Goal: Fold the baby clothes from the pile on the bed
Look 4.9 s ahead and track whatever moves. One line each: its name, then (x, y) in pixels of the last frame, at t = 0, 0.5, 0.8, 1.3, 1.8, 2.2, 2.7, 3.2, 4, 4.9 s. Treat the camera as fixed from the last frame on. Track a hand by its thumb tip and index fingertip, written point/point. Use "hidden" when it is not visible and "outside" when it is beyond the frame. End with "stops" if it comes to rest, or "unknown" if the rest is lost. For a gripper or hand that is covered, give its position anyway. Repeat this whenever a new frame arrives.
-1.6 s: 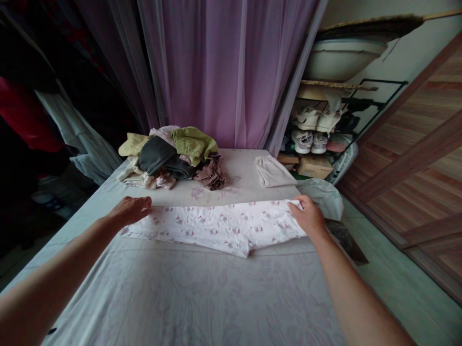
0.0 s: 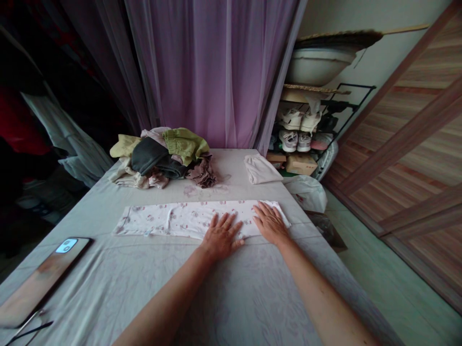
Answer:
left hand: (244, 242)/(242, 223) (238, 248)/(242, 235) (240, 249)/(241, 235) (238, 244)/(240, 233) (228, 234)/(232, 229) (229, 234)/(232, 235) (237, 243)/(241, 231) (237, 244)/(241, 232) (238, 244)/(241, 232) (213, 212)/(211, 214)
right hand: (256, 216)/(252, 207) (276, 218)/(275, 209) (277, 218)/(280, 211) (274, 209)/(272, 205) (291, 233)/(287, 239) (282, 219)/(271, 220) (259, 206)/(257, 201) (261, 198)/(259, 197) (271, 198)/(264, 197) (277, 208)/(278, 212)

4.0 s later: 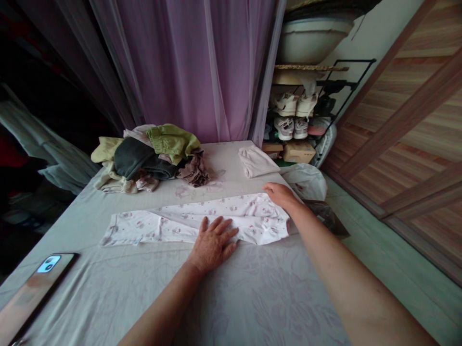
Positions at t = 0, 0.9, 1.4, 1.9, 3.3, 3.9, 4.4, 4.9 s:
white patterned baby pants: (198, 219) (205, 223) (203, 221) (195, 220) (211, 223) (197, 226) (195, 227) (192, 226)
left hand: (235, 245)/(239, 231) (207, 213)/(206, 215) (204, 205)/(203, 197) (232, 240)/(229, 217) (118, 220)/(117, 217) (110, 229)/(119, 217) (140, 227)/(146, 219) (144, 226)/(139, 213)
right hand: (269, 192)/(262, 191) (276, 202)/(276, 206) (275, 199)/(277, 195) (245, 213)/(246, 200) (228, 247)/(224, 243) (218, 253)/(214, 250) (212, 240)/(207, 239) (195, 226)/(193, 213)

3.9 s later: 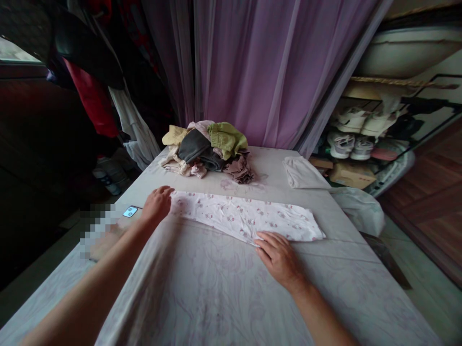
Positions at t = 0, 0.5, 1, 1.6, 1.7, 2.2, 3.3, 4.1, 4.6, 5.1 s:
white patterned baby pants: (240, 216) (238, 217) (232, 216) (233, 216) (234, 215) (233, 216) (230, 215) (230, 211) stops
left hand: (169, 198)/(175, 191) (191, 203)/(194, 198) (193, 203)/(189, 192) (240, 213)/(238, 202) (232, 210)/(229, 198) (188, 200)/(186, 192) (193, 202)/(188, 192) (266, 255)/(267, 237) (259, 239)/(259, 240) (275, 253)/(277, 241)
right hand: (259, 246)/(253, 243) (256, 232)/(249, 230) (236, 217)/(234, 204) (274, 215)/(272, 205) (276, 215)/(274, 205) (277, 215)/(276, 206) (259, 222)/(258, 210) (300, 207)/(304, 207) (303, 207)/(307, 204) (309, 213)/(318, 204)

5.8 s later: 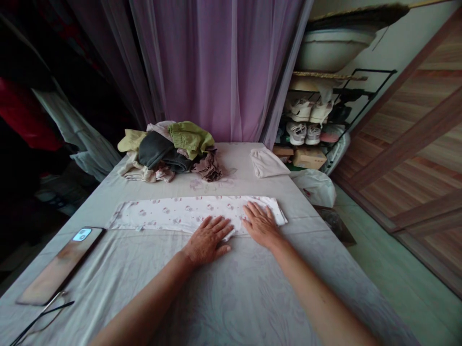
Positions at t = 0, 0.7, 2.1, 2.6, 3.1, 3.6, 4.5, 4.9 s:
white patterned baby pants: (204, 211) (205, 216) (211, 218) (229, 216) stops
left hand: (231, 251)/(235, 228) (143, 215)/(144, 208) (158, 196)/(154, 199) (205, 206)/(208, 204) (181, 217)/(182, 205) (170, 211)/(175, 201) (172, 216)/(176, 204) (177, 220)/(176, 206)
right hand: (244, 218)/(243, 205) (208, 215)/(207, 203) (213, 213)/(208, 205) (211, 201)/(204, 204) (212, 213)/(215, 197) (213, 207)/(217, 195) (183, 216)/(179, 204) (191, 215)/(192, 202)

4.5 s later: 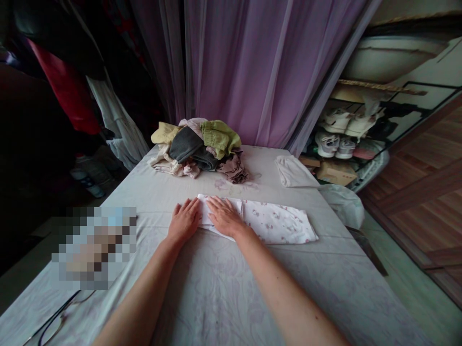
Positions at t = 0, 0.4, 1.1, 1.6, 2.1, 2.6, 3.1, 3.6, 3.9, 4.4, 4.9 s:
left hand: (198, 211)/(202, 199) (202, 216)/(200, 202) (193, 223)/(196, 214) (196, 220)/(194, 221) (193, 221)/(195, 216) (190, 225)/(193, 224) (199, 218)/(192, 216) (199, 221)/(201, 208) stops
right hand: (210, 213)/(205, 201) (216, 213)/(217, 200) (207, 223)/(205, 219) (203, 216)/(200, 218) (202, 217)/(198, 217) (204, 220)/(200, 220) (208, 195)/(204, 193) (203, 199)/(204, 198) (207, 199)/(204, 198) (205, 201)/(206, 199) (202, 196)/(200, 190)

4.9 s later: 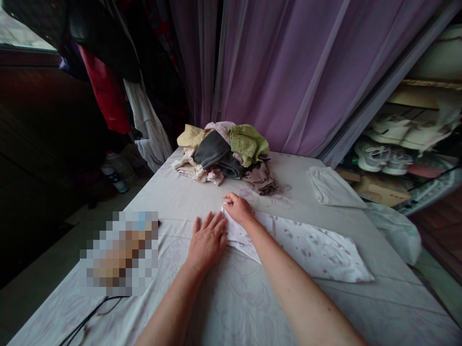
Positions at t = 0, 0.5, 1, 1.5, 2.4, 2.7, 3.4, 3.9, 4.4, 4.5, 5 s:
white patterned baby pants: (289, 245) (289, 245) (291, 244) (290, 246) (293, 244) (312, 251) (319, 243) (315, 243) (321, 249) (318, 247) (315, 246)
left hand: (224, 234)/(228, 221) (223, 233)/(228, 220) (227, 235)/(229, 220) (232, 241)/(236, 224) (223, 223)/(219, 225) (268, 217)/(257, 218) (294, 237)/(288, 223) (313, 264)/(305, 242) (303, 245)/(297, 225) (303, 246)/(299, 226) (313, 249)/(300, 227)
right hand: (226, 205)/(223, 198) (228, 203)/(223, 200) (247, 219)/(246, 206) (241, 238)/(240, 220) (270, 256)/(262, 237) (293, 220)/(277, 213) unknown

